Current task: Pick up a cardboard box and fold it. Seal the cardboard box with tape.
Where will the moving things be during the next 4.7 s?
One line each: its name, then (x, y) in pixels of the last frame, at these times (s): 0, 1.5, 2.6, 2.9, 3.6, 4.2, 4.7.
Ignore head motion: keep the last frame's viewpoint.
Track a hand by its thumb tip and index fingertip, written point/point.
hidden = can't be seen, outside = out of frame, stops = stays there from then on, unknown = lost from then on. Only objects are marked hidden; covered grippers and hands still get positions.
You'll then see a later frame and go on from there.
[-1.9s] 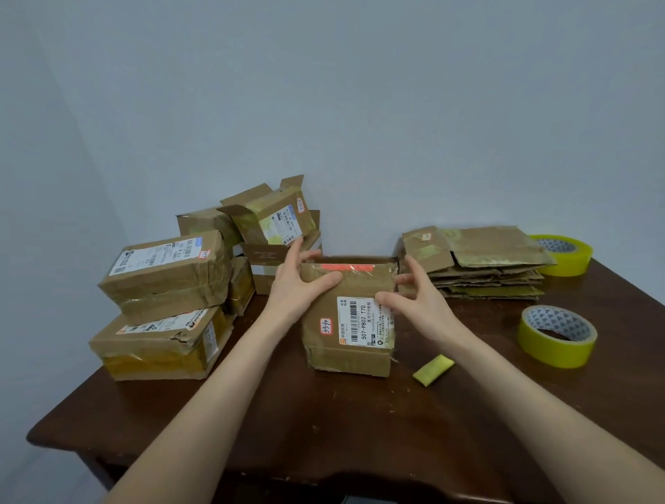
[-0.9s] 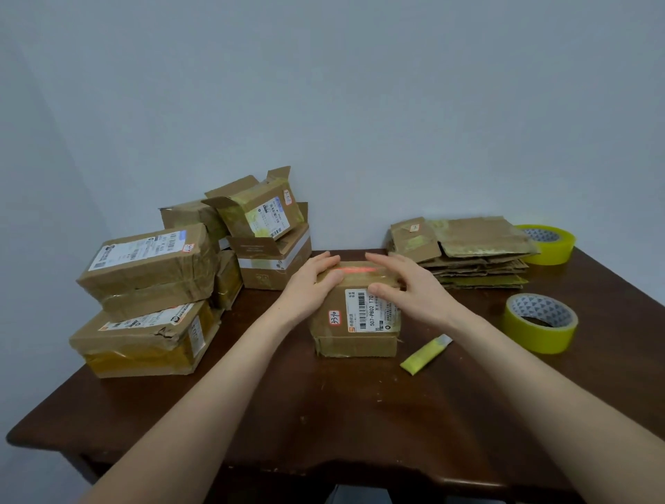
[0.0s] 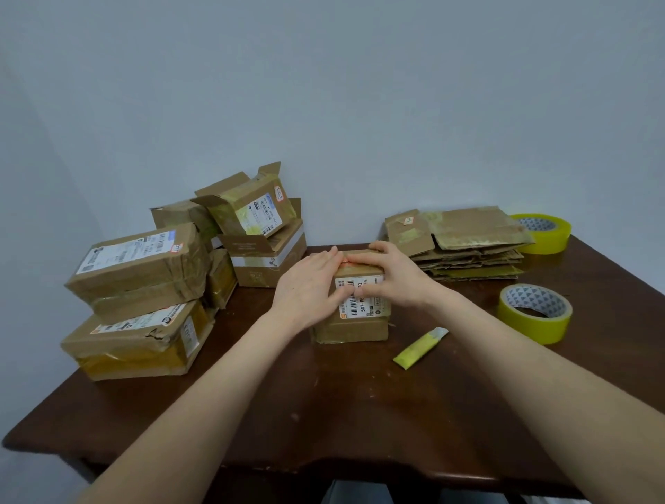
small cardboard box with white label: (351, 299) (367, 303) (356, 298) stops
yellow tape roll: (534, 313) (389, 227) (364, 237) (357, 231) (352, 238) (361, 242) (365, 244)
left hand: (355, 280)/(342, 241) (352, 286)/(350, 252) (337, 218)/(332, 235) (325, 225)/(326, 236) (287, 241)/(291, 255) (291, 275)/(295, 290) (321, 290)/(312, 270)
right hand: (350, 291)/(344, 253) (383, 188)/(368, 196) (336, 197)/(341, 199) (353, 232)/(359, 207) (329, 223)/(341, 202) (349, 220)/(349, 205) (357, 226)/(356, 199)

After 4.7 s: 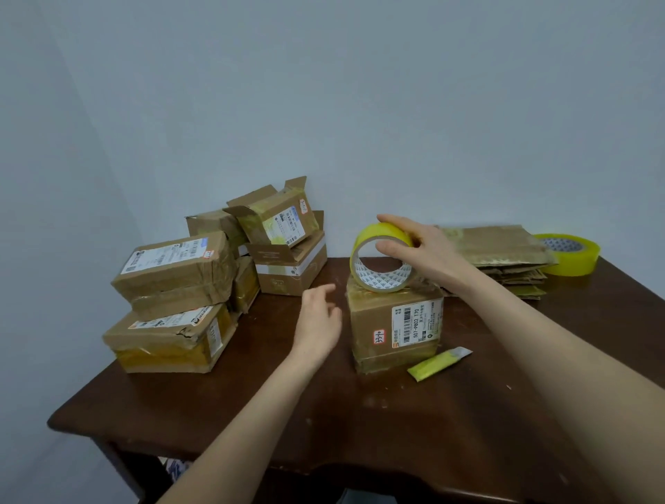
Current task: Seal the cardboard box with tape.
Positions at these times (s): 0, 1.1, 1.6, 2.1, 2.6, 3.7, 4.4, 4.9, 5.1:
small cardboard box with white label: (396, 324) (385, 308) (391, 310) (385, 306) (380, 302) (376, 296) (383, 293) stops
yellow tape roll: (382, 258) (415, 253) (421, 252) (476, 277) (455, 290) (465, 313) (467, 317) (472, 323) (476, 324)
yellow utility knife: (439, 364) (439, 364) (439, 364) (439, 364) (439, 364) (439, 364) (403, 308) (431, 267) (429, 266)
left hand: (339, 300)/(331, 280) (372, 301)/(364, 255) (416, 305)/(401, 253) (397, 294)/(396, 253) (437, 289)/(416, 253) (414, 296)/(423, 274) (397, 313)/(392, 305) (429, 272)/(420, 273) (428, 272)/(420, 274)
right hand: (376, 240)/(375, 214) (400, 234)/(400, 221) (407, 241)/(410, 220) (459, 250)/(463, 239) (449, 277)/(448, 256) (445, 299)/(448, 276) (461, 280)/(456, 276) (456, 295)/(449, 286) (460, 292)/(453, 288)

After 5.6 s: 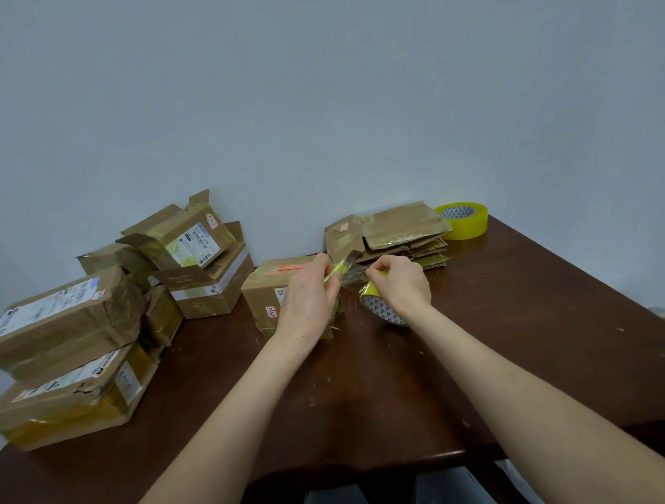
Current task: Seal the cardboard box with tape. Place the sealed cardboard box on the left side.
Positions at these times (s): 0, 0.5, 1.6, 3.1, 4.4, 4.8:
small cardboard box with white label: (286, 296) (286, 296) (286, 296) (286, 296) (177, 316) (183, 323)
yellow tape roll: (384, 302) (384, 303) (424, 275) (466, 305) stops
yellow utility knife: (341, 268) (335, 276) (368, 337) stops
left hand: (338, 267)/(330, 277) (336, 270)/(329, 278) (397, 275)/(393, 255) (266, 223)/(271, 222) (184, 349)/(171, 323) (197, 361)/(172, 335)
right hand: (372, 264)/(370, 269) (372, 265)/(368, 271) (423, 242)/(416, 244) (382, 251)/(388, 233) (217, 337)/(232, 321) (228, 339)/(231, 341)

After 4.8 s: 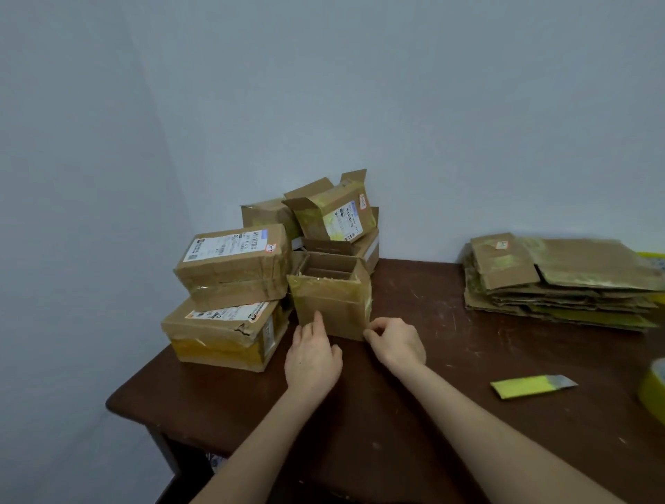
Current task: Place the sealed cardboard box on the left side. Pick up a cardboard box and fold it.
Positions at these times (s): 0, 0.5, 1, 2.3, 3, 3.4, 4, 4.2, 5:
yellow utility knife: (533, 386) (533, 386) (427, 313) (407, 333) stops
larger cardboard box with red tape strip: (588, 263) (588, 263) (588, 263) (563, 227) (544, 329) (555, 327) (536, 313) (552, 295) (529, 262)
left hand: (334, 339)/(315, 305) (486, 362)/(468, 342) (428, 324)/(407, 320) (531, 237)/(484, 218) (516, 317)/(480, 251) (515, 310)/(496, 253) (498, 344)/(461, 288) (476, 276)/(471, 264) (487, 219)/(481, 213)
right hand: (364, 328)/(364, 329) (477, 285)/(457, 283) (567, 297)/(545, 294) (594, 246)/(624, 235) (577, 342)/(610, 292) (624, 295)/(646, 263) (570, 353)/(577, 322) (607, 278)/(568, 296) (591, 346)/(619, 255)

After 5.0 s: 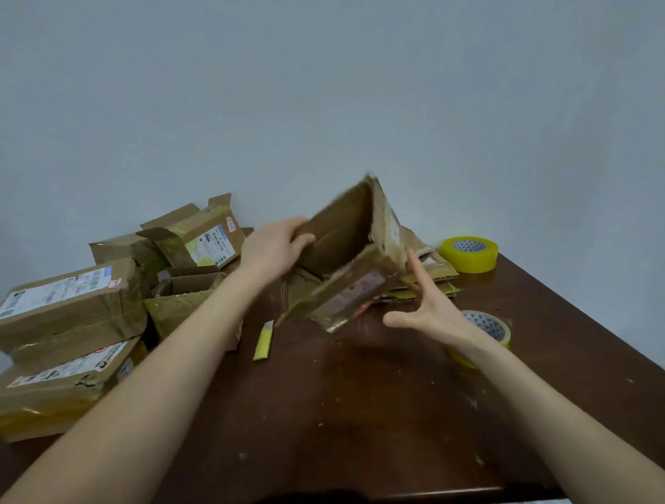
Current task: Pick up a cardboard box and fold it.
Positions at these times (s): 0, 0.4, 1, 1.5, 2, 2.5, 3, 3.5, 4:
larger cardboard box with red tape strip: (345, 260) (320, 284) (338, 302) (349, 310) (347, 315) (347, 320) (359, 331) stops
left hand: (312, 230)/(311, 225) (307, 233)/(313, 234) (256, 234)/(268, 233) (318, 274)/(313, 265) (317, 266)/(280, 231) (309, 266)/(314, 264) (313, 294)/(320, 268) (361, 315)/(357, 282) (360, 316)/(352, 282)
right hand: (379, 317)/(403, 244) (383, 296)/(402, 221) (361, 284)/(400, 236) (380, 288)/(378, 265) (379, 282)/(399, 244) (373, 278)/(374, 251) (371, 292)/(367, 267) (361, 310)/(363, 280) (360, 308)/(359, 283)

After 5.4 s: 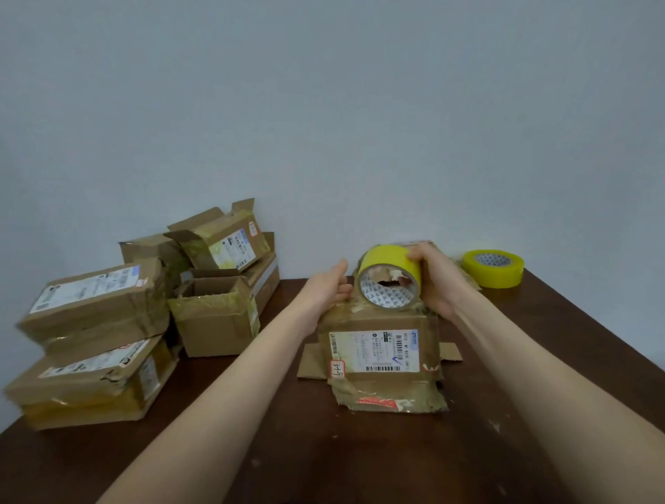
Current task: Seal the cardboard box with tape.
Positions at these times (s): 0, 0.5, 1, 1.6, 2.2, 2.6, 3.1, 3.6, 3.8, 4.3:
yellow tape roll: (389, 277) (385, 261) (378, 259) (383, 280) (368, 284) (372, 283) (435, 283) (424, 285) (410, 287) (453, 289)
larger cardboard box with red tape strip: (382, 348) (382, 348) (382, 348) (382, 348) (382, 348) (392, 352) (397, 350) (396, 350) (382, 350) (369, 347)
left hand: (346, 260)/(352, 281) (356, 271)/(359, 272) (348, 262)/(355, 266) (297, 275)/(302, 283) (322, 327)/(329, 333) (378, 332)/(357, 280) (371, 334)/(354, 285) (407, 335)/(393, 290) (384, 335)/(382, 301) (365, 333)/(370, 295)
right hand: (403, 257)/(399, 255) (406, 247)/(402, 246) (379, 242)/(381, 246) (361, 263)/(359, 242) (348, 266)/(358, 256) (366, 278)/(368, 245) (402, 271)/(399, 257) (406, 254)/(405, 250) (393, 262)/(394, 247) (425, 262)/(427, 252)

